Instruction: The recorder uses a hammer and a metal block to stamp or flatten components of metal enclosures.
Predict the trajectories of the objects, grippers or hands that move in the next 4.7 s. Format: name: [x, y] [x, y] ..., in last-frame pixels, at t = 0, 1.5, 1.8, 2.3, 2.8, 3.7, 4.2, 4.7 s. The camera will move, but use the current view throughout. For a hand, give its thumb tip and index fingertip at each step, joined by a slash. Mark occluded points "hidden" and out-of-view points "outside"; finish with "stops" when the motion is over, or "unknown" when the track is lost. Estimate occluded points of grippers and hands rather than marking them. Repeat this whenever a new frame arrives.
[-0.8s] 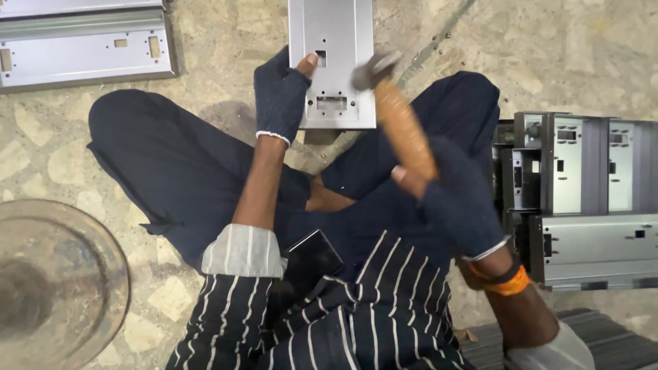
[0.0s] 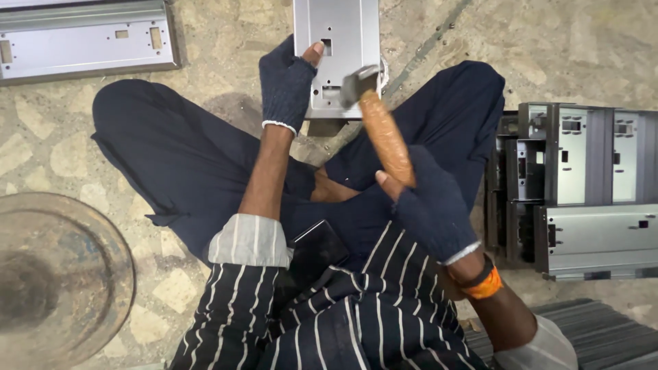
wooden-handled hammer: [392, 149] [617, 105] [364, 144] [375, 146] [432, 86] [432, 50] stops
gray metal enclosure panel with cutouts: [337, 46] [334, 39] [335, 38] [338, 37] [300, 27] [254, 22] stops
left hand: [320, 45]/[318, 40] [316, 44]/[314, 39] [316, 42]/[316, 39] [317, 43]/[318, 39] [273, 56]/[289, 51] [261, 64]/[297, 65] stops
right hand: [380, 174]/[399, 164] [414, 147]/[432, 120] [357, 171]/[376, 167] [364, 168]/[377, 163] [419, 93]/[428, 82] [363, 75]/[361, 57] [358, 75]/[361, 70] [370, 57]/[370, 58]

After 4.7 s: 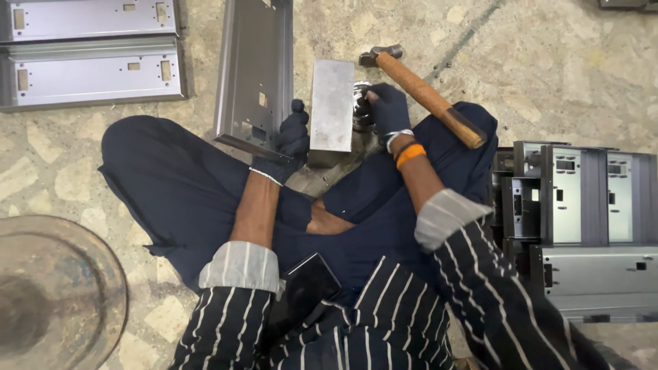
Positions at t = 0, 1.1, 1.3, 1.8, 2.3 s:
right hand: [367, 95]/[367, 95] [319, 144]/[320, 136] [329, 142]/[329, 132] [358, 147]/[360, 137] [343, 146]/[343, 115]

